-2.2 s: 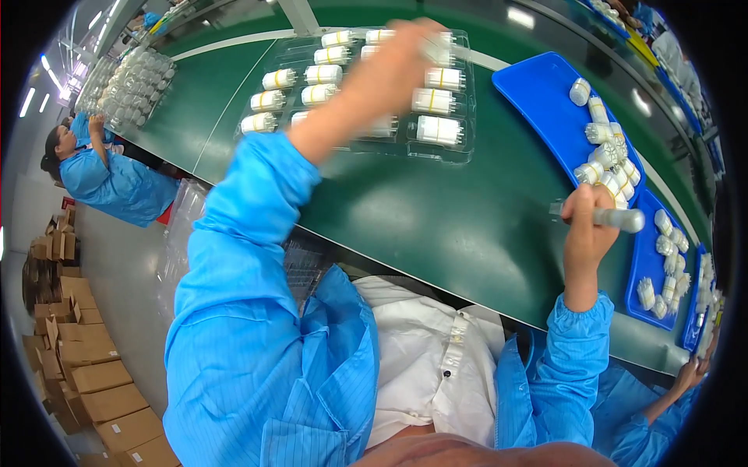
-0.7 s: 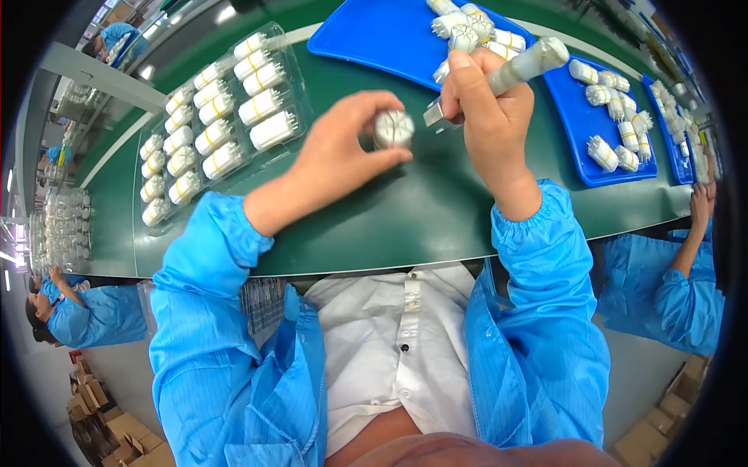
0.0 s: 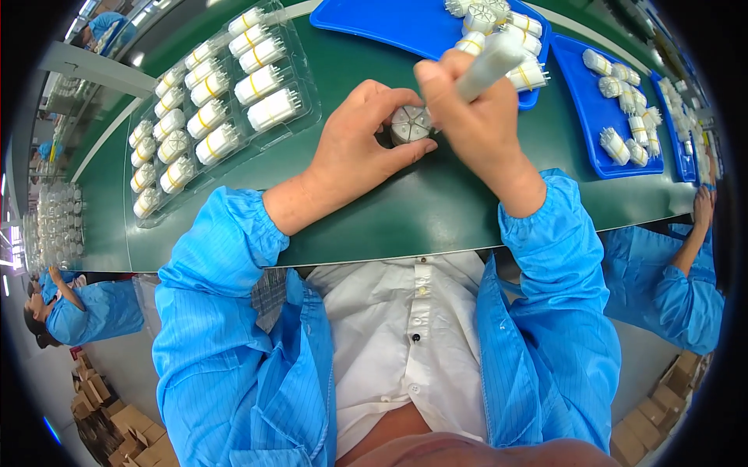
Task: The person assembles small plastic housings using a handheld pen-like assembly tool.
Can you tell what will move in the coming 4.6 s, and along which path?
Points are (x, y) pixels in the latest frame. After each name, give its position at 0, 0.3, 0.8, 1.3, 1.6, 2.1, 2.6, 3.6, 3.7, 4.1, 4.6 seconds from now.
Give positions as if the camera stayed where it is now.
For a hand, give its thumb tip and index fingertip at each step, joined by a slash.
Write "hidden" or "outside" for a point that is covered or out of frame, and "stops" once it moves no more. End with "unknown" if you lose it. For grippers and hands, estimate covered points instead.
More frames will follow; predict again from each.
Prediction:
pen-like assembly tool: (482, 74) (492, 66) (507, 65) (472, 77) (497, 63) (509, 63) (523, 78) (456, 140) (454, 144) (440, 168) (429, 194)
clear plastic tray filled with housings: (216, 111) (216, 111) (216, 111) (216, 111) (216, 111) (216, 111) (216, 111) (224, 106) (222, 111) (203, 112) (226, 21)
white housing bundle with yellow band: (244, 21) (244, 21) (244, 21) (244, 21) (244, 21) (244, 21) (244, 21) (244, 21) (227, 26) (195, 35) hidden
white housing bundle with yellow band: (410, 125) (413, 124) (413, 124) (411, 123) (414, 123) (416, 123) (404, 112) (141, 119) (138, 135) (130, 157) (168, 83)
left hand: (421, 150)/(412, 98) (416, 146)/(408, 90) (422, 150)/(408, 96) (417, 147)/(406, 98) (420, 144)/(408, 93) (418, 146)/(404, 96) (415, 140)/(407, 88) (139, 168)/(133, 152) (143, 185)/(136, 165) (141, 197)/(131, 185) (200, 82)/(201, 73)
right hand: (423, 70)/(441, 107) (446, 48)/(458, 85) (459, 45)/(472, 85) (422, 68)/(447, 105) (449, 49)/(463, 88) (459, 46)/(470, 86) (486, 50)/(487, 83) (400, 113)/(431, 126) (396, 118)/(429, 129) (387, 134)/(426, 145) (390, 147)/(422, 156)

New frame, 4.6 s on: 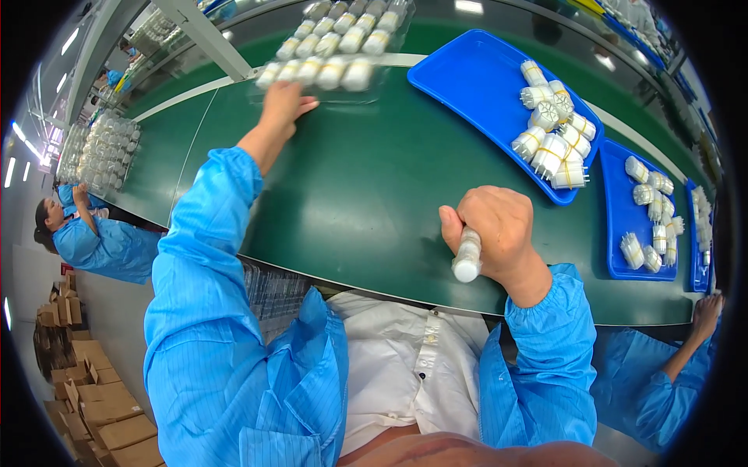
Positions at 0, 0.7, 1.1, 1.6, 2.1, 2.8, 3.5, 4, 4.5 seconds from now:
pen-like assembly tool: (469, 253) (446, 282) (461, 260) (491, 199) (489, 193) (212, 269) (208, 273) (209, 274) (246, 282)
clear plastic tray filled with housings: (333, 41) (384, 28) (368, 18) stops
clear plastic compartment tray: hidden hidden hidden (189, 298) (177, 299) (176, 308) (176, 306) (175, 309) (61, 289)
white housing bundle with yellow band: (269, 76) (319, 16) hidden hidden hidden hidden hidden hidden hidden
left hand: (299, 89)/(300, 80) (378, 68)/(362, 62) (338, 82)/(349, 75) (216, 312)/(205, 306) (175, 310)/(174, 310) (182, 305)/(187, 307) (184, 305)/(190, 307) (181, 309)/(184, 308) (76, 277)/(73, 270)
right hand: (450, 209)/(473, 223) (436, 225)/(461, 240) (433, 215)/(459, 226) (457, 185)/(472, 201) (461, 178)/(476, 198) (195, 281)/(199, 273) (195, 286)/(198, 285) (196, 286)/(200, 288) (233, 291)/(242, 296)

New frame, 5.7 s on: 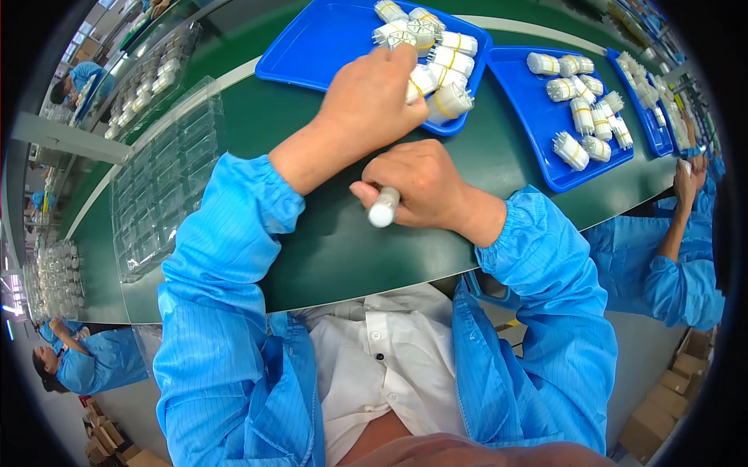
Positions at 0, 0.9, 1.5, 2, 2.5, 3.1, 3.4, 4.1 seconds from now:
pen-like assembly tool: (385, 205) (389, 127) (397, 121) (392, 136) (389, 130) (384, 124) (404, 122) (405, 113)
white housing bundle with yellow band: (399, 43) (336, 185) (333, 189) (334, 188) (331, 188) (332, 187) (336, 186) (339, 181)
left hand: (418, 102)/(400, 70) (356, 205)/(345, 166) (348, 203)/(338, 161) (347, 200)/(338, 161) (353, 204)/(336, 151) (349, 202)/(338, 157) (352, 204)/(336, 158) (350, 198)/(336, 158)
right hand: (362, 191)/(379, 185) (336, 125)/(361, 154) (353, 106)/(376, 145) (335, 140)/(356, 164) (330, 138)/(357, 163) (336, 126)/(361, 153) (349, 120)/(370, 152) (361, 105)/(377, 140)

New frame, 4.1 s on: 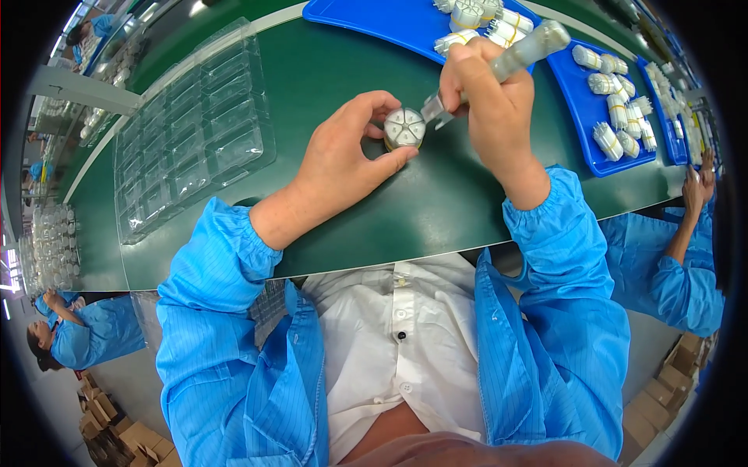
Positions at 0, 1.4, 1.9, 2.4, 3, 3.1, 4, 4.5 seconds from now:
pen-like assembly tool: (497, 70) (437, 162) (530, 77) (473, 75) (484, 74) (473, 76) (482, 86) (464, 104)
white housing bundle with yellow band: (404, 130) (224, 137) stops
white housing bundle with yellow band: (456, 42) (456, 42) (394, 97) (407, 132) (413, 136) (412, 129) (403, 128) (399, 128)
left hand: (407, 152)/(396, 107) (429, 38)/(412, 19) (410, 115)/(403, 76) (421, 154)/(420, 106) (422, 155)/(414, 99) (420, 149)/(410, 95) unknown
right hand: (453, 52)/(461, 91) (392, 126)/(426, 135) (475, 46)/(483, 86) (420, 63)/(440, 98) (433, 66)/(450, 99) (420, 68)/(437, 100) (438, 67)/(456, 105) (436, 73)/(433, 73)

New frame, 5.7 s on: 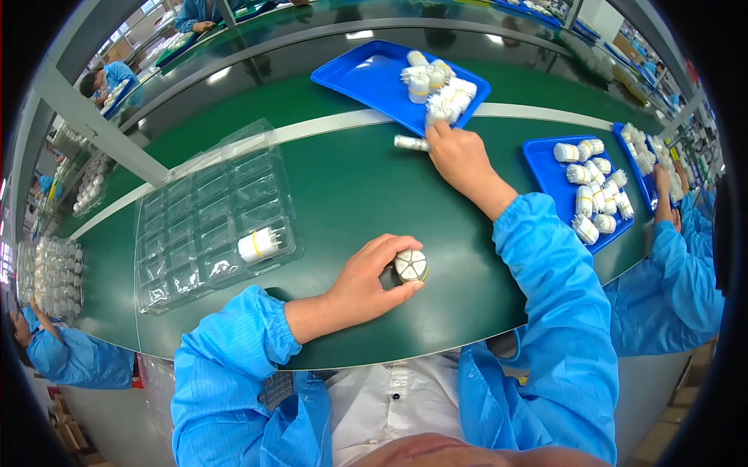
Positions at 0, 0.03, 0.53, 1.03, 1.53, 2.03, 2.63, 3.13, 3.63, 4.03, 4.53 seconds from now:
pen-like assembly tool: (415, 144) (414, 137) (397, 106) (366, 61) (350, 52) (350, 55) (410, 31) (407, 38) (404, 40) (404, 39) (369, 57)
blue tray with housings: (401, 85) (401, 83) (383, 64) (374, 31) (367, 18) (360, 15) (328, 9) (328, 9) (328, 9) (328, 9) hidden
right hand: (437, 145)/(438, 144) (436, 138)/(437, 136) (414, 107)/(416, 104) (378, 62)/(379, 62) (365, 53)/(363, 45) (364, 56)/(362, 51) (402, 34)/(412, 20) (398, 34)/(409, 27) (396, 37)/(406, 30) (395, 38)/(405, 32) (372, 64)/(366, 50)

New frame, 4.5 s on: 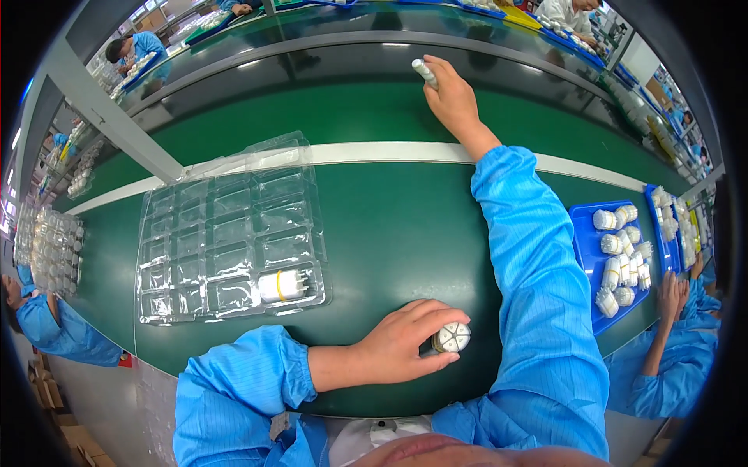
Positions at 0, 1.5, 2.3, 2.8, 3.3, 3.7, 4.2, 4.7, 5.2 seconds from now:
pen-like assembly tool: (427, 75) (513, 229) (556, 273) (525, 306) (511, 293) (526, 293) (539, 289) (523, 300) (513, 296)
white housing bundle with yellow band: (451, 336) (450, 329) (438, 305) (443, 315) (442, 313) (449, 316) stops
left hand: (449, 358)/(466, 319) (451, 351)/(466, 317) (437, 325)/(441, 284) (449, 336)/(440, 300) (451, 334)/(436, 298) (446, 330)/(456, 299) (446, 326)/(455, 289) (447, 327)/(452, 296) (446, 323)/(457, 293)
right hand: (429, 84)/(425, 66) (495, 219)/(493, 222) (525, 259)/(516, 280) (477, 300)/(486, 312) (472, 288)/(477, 299) (498, 280)/(495, 297) (516, 273)/(510, 294) (491, 289)/(493, 305) (479, 288)/(487, 300)

